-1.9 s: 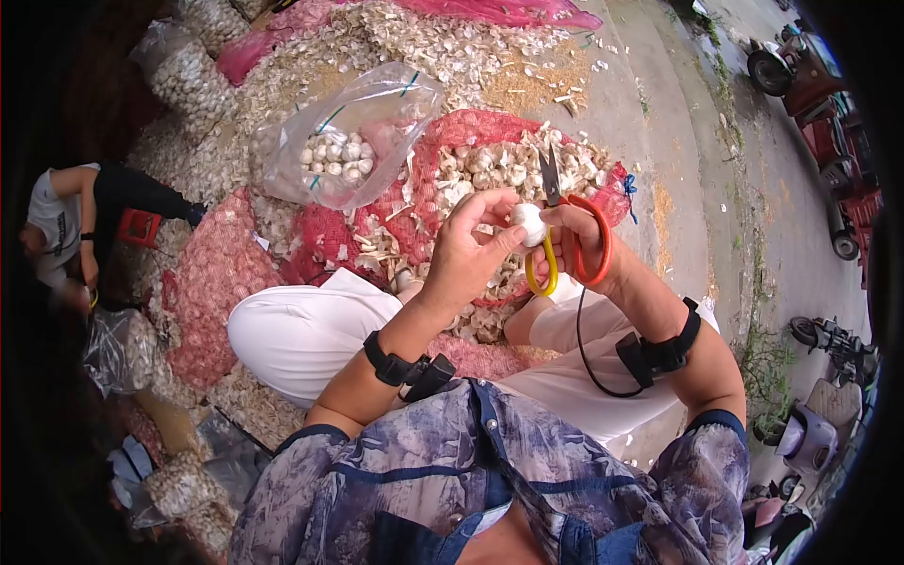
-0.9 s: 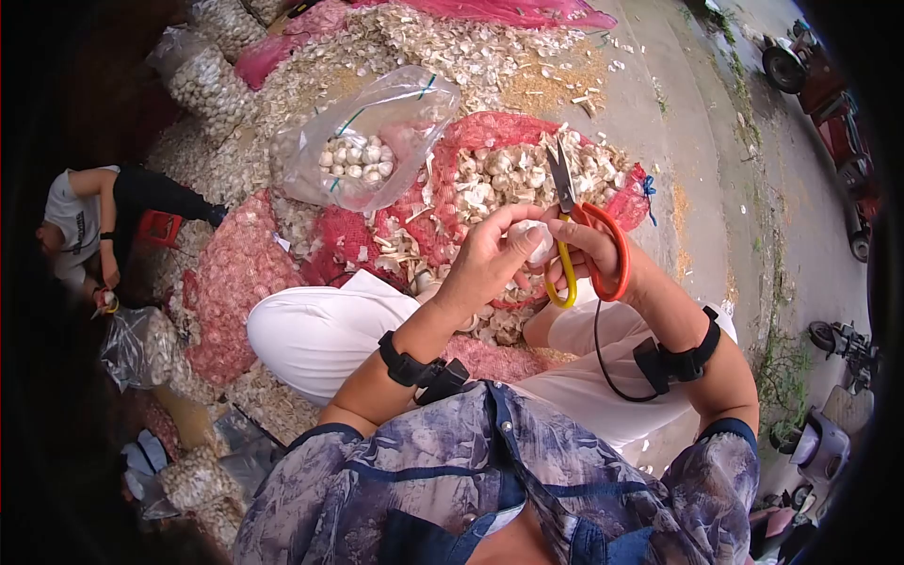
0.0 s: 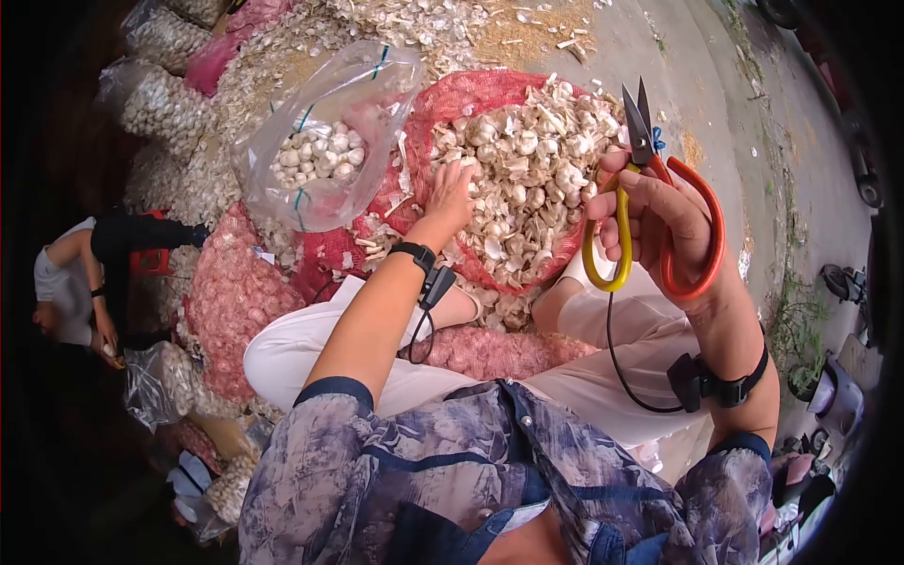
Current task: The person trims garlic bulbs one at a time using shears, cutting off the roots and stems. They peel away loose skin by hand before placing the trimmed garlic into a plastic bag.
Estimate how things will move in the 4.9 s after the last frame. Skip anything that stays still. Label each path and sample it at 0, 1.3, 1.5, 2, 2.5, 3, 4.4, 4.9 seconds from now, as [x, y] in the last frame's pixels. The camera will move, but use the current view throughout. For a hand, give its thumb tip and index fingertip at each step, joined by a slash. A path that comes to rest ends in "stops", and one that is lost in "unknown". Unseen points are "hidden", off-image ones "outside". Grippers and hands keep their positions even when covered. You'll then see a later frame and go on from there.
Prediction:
orange and yellow shears: [646, 191] [592, 225] [605, 227] [616, 244] [571, 238] [577, 235] [593, 244] [626, 228]
white garlic bulb: hidden [495, 227] [533, 232] [557, 256] [472, 216] [501, 222] [550, 292] [555, 247]
left hand: [474, 202]/[471, 165] [471, 190]/[518, 196] [536, 240]/[541, 204] [576, 279]/[583, 229] [423, 201]/[491, 202] [466, 213]/[512, 206] [540, 245]/[532, 259] [561, 260]/[544, 232]
right hand: [633, 175]/[609, 164] [571, 249]/[575, 216] [567, 254]/[565, 210] [592, 237]/[557, 244] [580, 265]/[579, 220] [583, 260]/[582, 210] [576, 297]/[561, 231] [587, 261]/[592, 203]

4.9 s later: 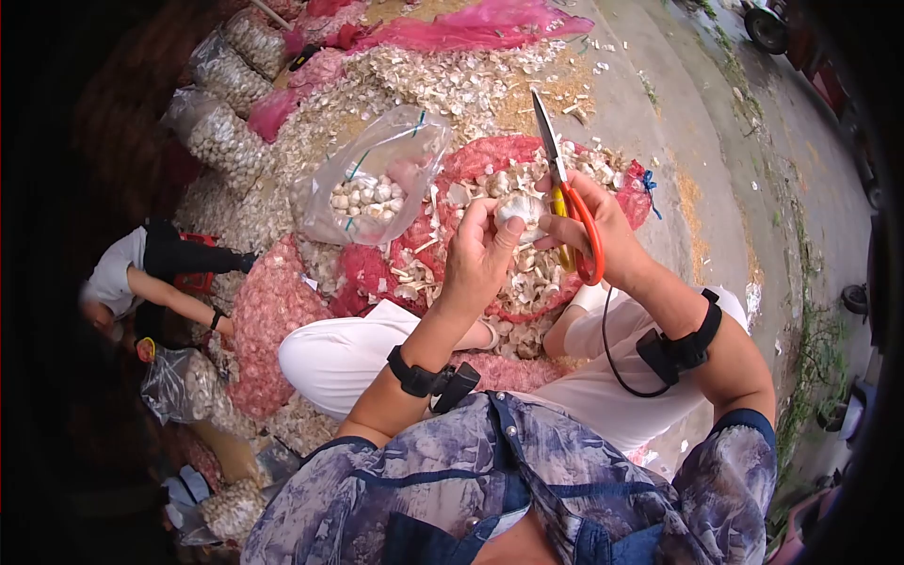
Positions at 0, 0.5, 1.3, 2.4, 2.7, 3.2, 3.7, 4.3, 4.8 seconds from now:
orange and yellow shears: [565, 198] [566, 204] [564, 216] [561, 215] [562, 220] [555, 232] [546, 237] [560, 212] [575, 197]
white garlic bulb: [518, 216] [521, 230] [521, 228] [524, 227] [527, 226] [521, 252] [521, 267] [528, 235] [375, 174]
left hand: [521, 219]/[515, 213] [486, 203]/[496, 223] [499, 214]/[506, 233] [531, 244]/[513, 217] [527, 232]/[513, 201] [505, 222]/[523, 225] [513, 229]/[524, 235] [511, 225]/[527, 238] [380, 188]/[397, 184]
right hand: [540, 221]/[541, 185] [540, 219]/[534, 194] [542, 205]/[528, 227] [534, 217]/[538, 218] [540, 218]/[532, 226] [540, 239]/[524, 247] [533, 270]/[525, 242] [535, 238]/[542, 218] [550, 208]/[553, 199]

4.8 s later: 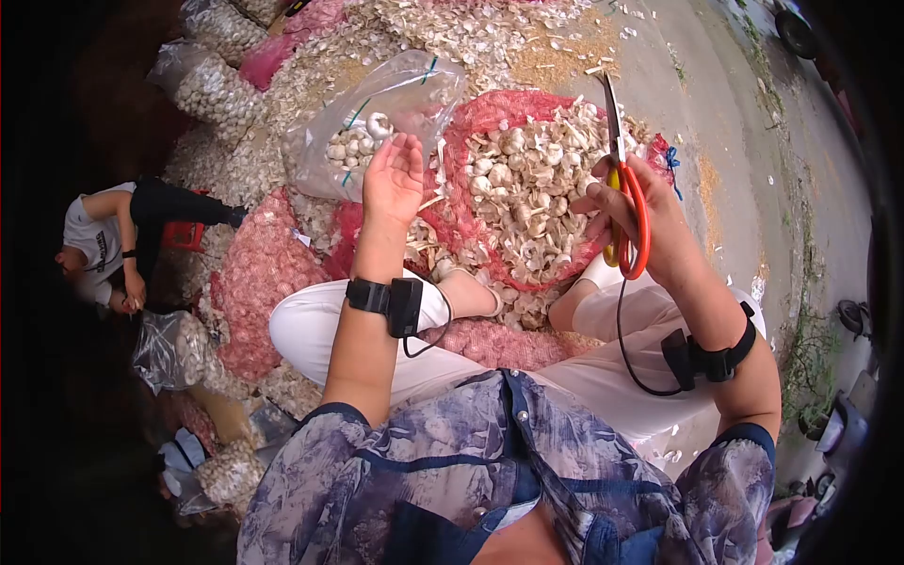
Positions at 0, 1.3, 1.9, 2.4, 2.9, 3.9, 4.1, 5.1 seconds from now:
orange and yellow shears: [621, 178] [611, 171] [585, 209] [581, 222] [599, 192] [598, 188] [594, 195] [606, 186]
brownish garlic bulb: hidden hidden [507, 183] [512, 195] [548, 205] [556, 206] [562, 211] [569, 194]
left hand: [384, 141]/[404, 137] [518, 271]/[525, 251] [527, 193]/[520, 170] [535, 197]/[530, 186] [553, 198]/[551, 180] [549, 194]/[539, 182] [553, 192]/[548, 186] [539, 178]/[541, 179]
right hand: [593, 187]/[595, 176] [587, 180]/[586, 170] [589, 225]/[583, 194] [573, 236]/[585, 216] [579, 195]/[569, 182] [567, 205]/[570, 184] [562, 230]/[563, 188] [569, 216]/[576, 176]

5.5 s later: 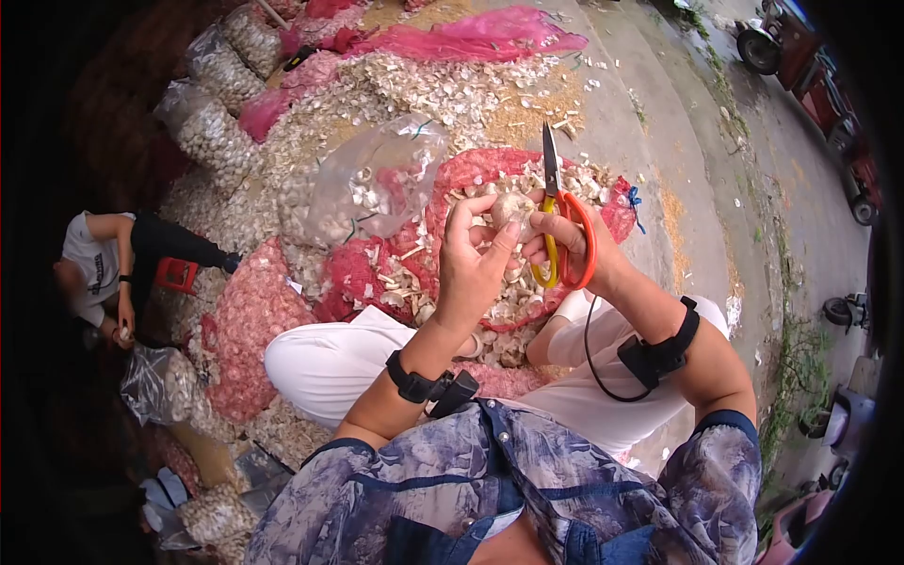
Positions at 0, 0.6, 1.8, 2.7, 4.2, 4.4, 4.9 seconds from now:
orange and yellow shears: [558, 212] [555, 208] [576, 213] [570, 212] [558, 220] [549, 220] [544, 224]
brownish garlic bulb: [513, 215] [519, 218] [542, 202] [539, 204] [518, 226] [519, 235] [521, 238]
left hand: [513, 225]/[497, 200] [507, 226]/[505, 209] [506, 222]/[503, 221] [538, 230]/[522, 217] [517, 233]/[510, 209] [511, 230]/[504, 222] [504, 231]/[500, 228]
right hand: [536, 217]/[531, 202] [522, 226]/[524, 201] [565, 186]/[537, 218] [549, 202]/[533, 206] [529, 219]/[521, 219] [517, 243]/[520, 218] [514, 257]/[519, 224]

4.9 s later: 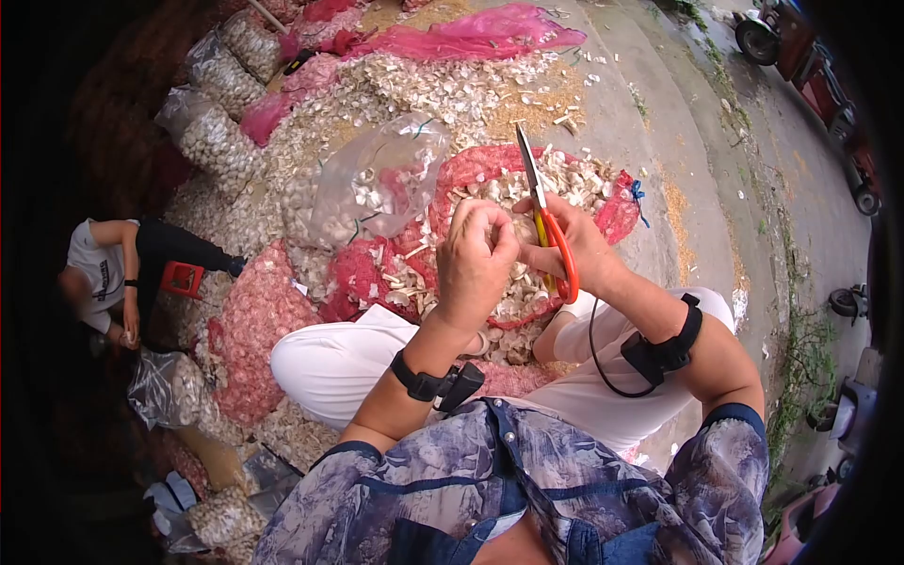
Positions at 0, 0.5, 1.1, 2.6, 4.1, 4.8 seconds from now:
orange and yellow shears: [545, 219] [545, 213] [527, 159] hidden [561, 175] [560, 177]
brownish garlic bulb: [523, 233] [515, 234] [489, 177] hidden [529, 175] [524, 174]
empty red mesh sack: [356, 275] [356, 275] [356, 275] [356, 275] [295, 351] [218, 423]
left hand: [505, 226]/[501, 224] [491, 219]/[494, 220] [477, 175]/[461, 170] unknown
right hand: [515, 253]/[521, 219] [518, 251]/[516, 217] [482, 197]/[491, 154] unknown

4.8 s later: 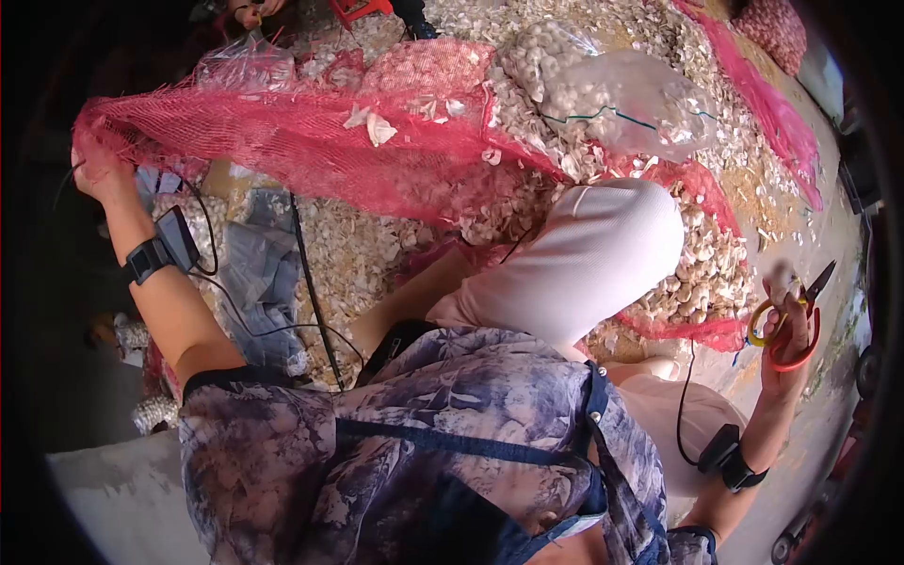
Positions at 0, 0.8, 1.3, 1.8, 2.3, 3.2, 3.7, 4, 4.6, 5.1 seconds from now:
orange and yellow shears: [794, 314] [795, 315] [798, 319] [797, 318] [808, 320] [793, 295] [796, 299] stops
brownish garlic bulb: [783, 281] [782, 287] [787, 287] [780, 288] [790, 298] [772, 276] [782, 273] [783, 270] [776, 284] [785, 259]
empty red mesh sack: [318, 145] [294, 264] [475, 249] stops
left hand: [87, 133]/[88, 116] [143, 272]/[146, 276] [187, 16]/[217, 5] outside [782, 292]/[791, 277] [785, 254]/[778, 249] [776, 222]/[768, 235] [785, 218]/[767, 226] [781, 261]/[783, 268] [769, 258]/[775, 257]
right hand: [792, 305]/[791, 281] [790, 305]/[789, 284] [794, 310]/[789, 289] [790, 304]/[787, 279] [791, 303]/[798, 291] [787, 288]/[780, 271] [796, 288]/[791, 278] stops

